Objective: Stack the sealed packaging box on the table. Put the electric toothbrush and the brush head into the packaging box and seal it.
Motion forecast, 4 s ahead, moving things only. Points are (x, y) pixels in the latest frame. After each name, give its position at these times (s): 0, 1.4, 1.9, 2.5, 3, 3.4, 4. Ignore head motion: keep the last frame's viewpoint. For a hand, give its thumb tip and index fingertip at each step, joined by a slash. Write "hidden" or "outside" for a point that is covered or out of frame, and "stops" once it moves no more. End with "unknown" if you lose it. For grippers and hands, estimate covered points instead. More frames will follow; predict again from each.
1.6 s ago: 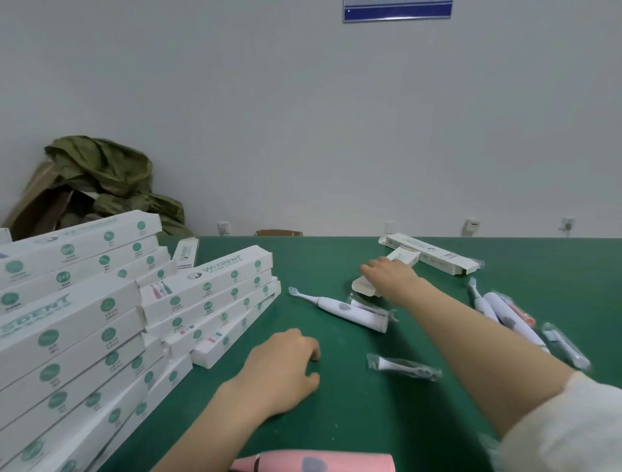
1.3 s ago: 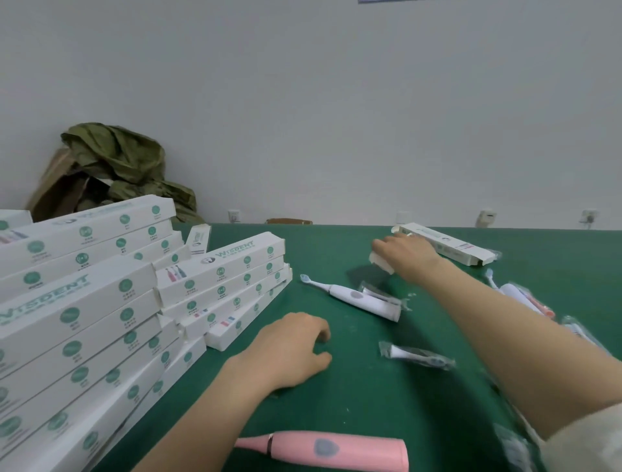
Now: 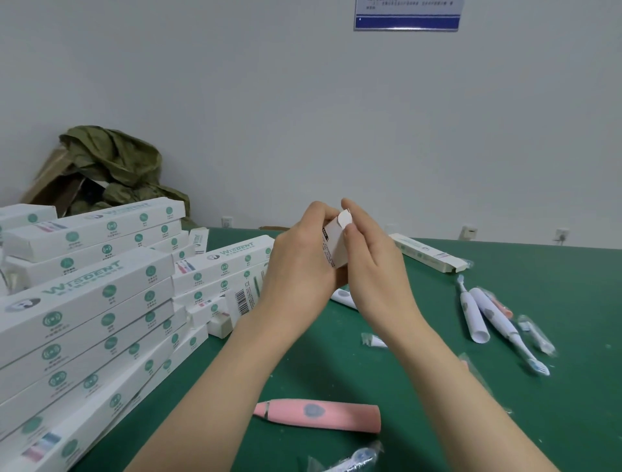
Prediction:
white Wisdent toothbrush box: (287, 271) (296, 221) (324, 271) (306, 267) (307, 283) (308, 279) (299, 275)
left hand: (355, 257)/(349, 221) (301, 187)/(260, 157) (295, 268)/(276, 225) (324, 282)/(352, 241) (338, 228)/(329, 244) (333, 230)/(331, 236) (347, 263)/(338, 233)
right hand: (352, 223)/(340, 193) (358, 254)/(341, 292) (372, 278)/(363, 278) (362, 246)/(347, 256) (350, 239)/(339, 253) (352, 236)/(334, 245) (351, 248)/(339, 256)

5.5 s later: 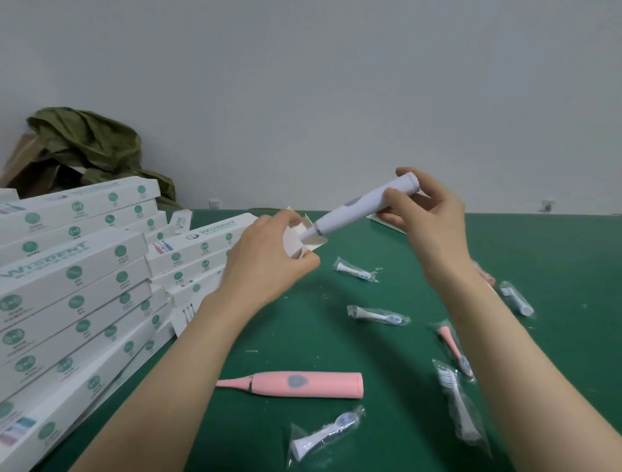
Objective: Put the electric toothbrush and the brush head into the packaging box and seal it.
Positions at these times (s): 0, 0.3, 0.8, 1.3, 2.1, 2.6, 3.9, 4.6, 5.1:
white Wisdent toothbrush box: (245, 274) (252, 272) (268, 253) (261, 277) (262, 276) (258, 270) (258, 271) (272, 274) (275, 265)
white electric toothbrush: (352, 211) (334, 211) hidden hidden hidden hidden hidden hidden hidden
wrapped white brush head: (378, 315) (378, 315) (376, 316) (343, 237) (327, 230) hidden hidden hidden hidden
wrapped white brush head: (356, 271) (356, 271) (356, 271) (356, 271) (356, 271) (356, 271) (324, 215) (330, 236) hidden
left hand: (308, 250)/(302, 220) (320, 248)/(316, 217) (312, 241)/(308, 204) (327, 270)/(327, 234) (326, 269)/(322, 221) (322, 256)/(315, 210) (330, 257)/(318, 208) (346, 271)/(333, 211) (340, 244)/(307, 191)
right hand: (390, 195)/(393, 171) (358, 197)/(365, 169) (372, 318)/(372, 305) (343, 241)/(340, 242) (330, 238)/(320, 211) (396, 210)/(372, 198) (329, 220)/(312, 198) (322, 230)/(311, 229) (335, 200)/(325, 231)

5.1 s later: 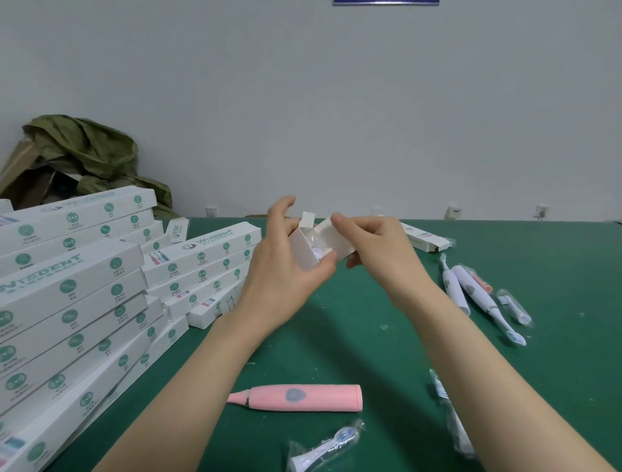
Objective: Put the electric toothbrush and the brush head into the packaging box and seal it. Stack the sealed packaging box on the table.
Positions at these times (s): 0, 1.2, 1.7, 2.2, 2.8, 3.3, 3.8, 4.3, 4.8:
white Wisdent toothbrush box: (272, 275) (278, 270) (205, 217) (195, 231) (191, 237) stops
white Wisdent toothbrush box: (421, 237) (421, 237) (421, 237) (421, 237) (395, 224) (360, 205) (238, 206) (262, 184) (323, 213)
left hand: (337, 254)/(305, 201) (341, 248)/(326, 212) (257, 228)/(245, 192) (243, 235)/(228, 203) (321, 303)/(322, 290) (310, 282)/(305, 264) (230, 192)/(236, 187) (287, 215)/(283, 206) (323, 221)/(308, 215)
right hand: (333, 211)/(323, 241) (334, 229)/(332, 201) (376, 268)/(369, 259) (363, 269)/(353, 269) (409, 243)/(427, 235) (383, 224)/(387, 231) (324, 276)/(320, 237) (313, 265)/(328, 227) (330, 227)/(318, 233)

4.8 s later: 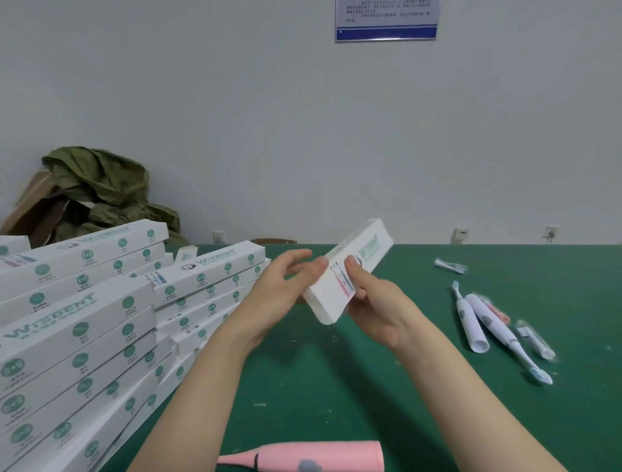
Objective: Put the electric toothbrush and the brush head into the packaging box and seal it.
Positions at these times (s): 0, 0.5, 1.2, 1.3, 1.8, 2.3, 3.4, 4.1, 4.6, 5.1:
white Wisdent toothbrush box: (348, 270) (311, 267) (306, 287) (306, 287) (312, 277) (304, 264) (306, 289) (309, 304) (310, 313) (294, 296)
left hand: (337, 257)/(320, 248) (350, 270)/(339, 216) (338, 260)/(337, 232) (343, 258)/(338, 234) (350, 280)/(339, 253) (344, 253)/(314, 220) (337, 291)/(347, 240) (363, 296)/(355, 250) (366, 293)/(351, 260) (334, 277)/(328, 236)
right hand: (342, 260)/(329, 265) (315, 256)/(295, 263) (337, 222)/(315, 204) (338, 231)/(319, 206) (335, 243)/(327, 218) (357, 219)/(340, 208) (365, 241)/(351, 251) (356, 265)/(345, 260) (353, 278)/(342, 273) (335, 438)/(326, 400)

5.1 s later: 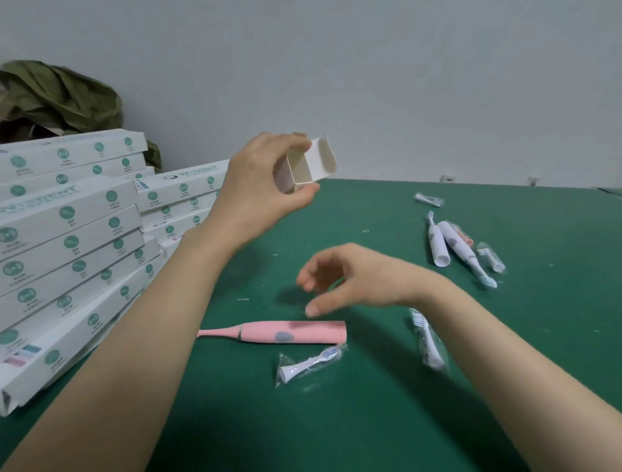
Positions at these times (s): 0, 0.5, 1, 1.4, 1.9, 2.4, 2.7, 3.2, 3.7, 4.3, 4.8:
white Wisdent toothbrush box: (272, 190) (257, 201) (255, 204) (276, 219) (272, 222) (266, 235) (266, 240) (274, 226) (274, 231) (278, 239) (285, 232)
pink electric toothbrush: (272, 332) (319, 241) (375, 129) hidden hidden hidden hidden hidden hidden hidden hidden
wrapped pink brush head: (431, 291) (431, 291) (431, 291) (423, 288) (416, 286) (338, 196) (348, 204) (334, 176) (327, 191) hidden hidden
left hand: (312, 182)/(307, 142) (286, 157)/(265, 131) (300, 188)/(286, 150) (327, 209)/(316, 174) (325, 213)/(317, 173) (340, 231)/(334, 193) (345, 239)/(344, 200) (339, 220)/(329, 171) (335, 222)/(332, 172) (348, 240)/(339, 186) (344, 232)/(336, 177)
right hand: (306, 314)/(300, 288) (355, 225)/(353, 209) (417, 105)/(440, 80) (340, 175)/(327, 174) (411, 272)/(421, 278) (323, 193)/(334, 193) (331, 215)/(320, 208) (336, 180)/(350, 161) (325, 191)/(324, 179) (438, 199)/(421, 184) (455, 229)/(464, 245)

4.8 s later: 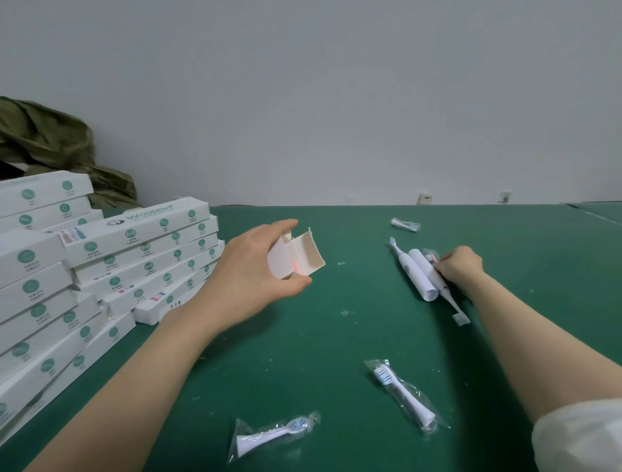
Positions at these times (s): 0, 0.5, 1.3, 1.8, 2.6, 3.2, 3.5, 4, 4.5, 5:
white Wisdent toothbrush box: (243, 280) (236, 284) (229, 269) (226, 265) (240, 260) (240, 262) (241, 258) (244, 255) (281, 212) (163, 193)
wrapped pink brush head: (434, 260) (422, 219) (285, 204) (268, 211) hidden hidden hidden hidden hidden hidden
left hand: (309, 277)/(298, 216) (310, 279)/(302, 220) (299, 252)/(277, 194) (294, 246)/(269, 188) (300, 241)/(269, 174) (303, 259)/(275, 206) (292, 254)/(264, 221) (291, 255)/(269, 221) (268, 247)/(254, 198) (211, 338)/(212, 329)
right hand: (432, 257)/(443, 273) (422, 227)/(418, 236) (278, 215)/(292, 204) (282, 192)/(289, 173) (299, 198)/(271, 217) (284, 215)/(268, 181) (288, 213)/(271, 187) (286, 214)/(276, 187) (338, 193)/(326, 183) (222, 177)/(218, 178)

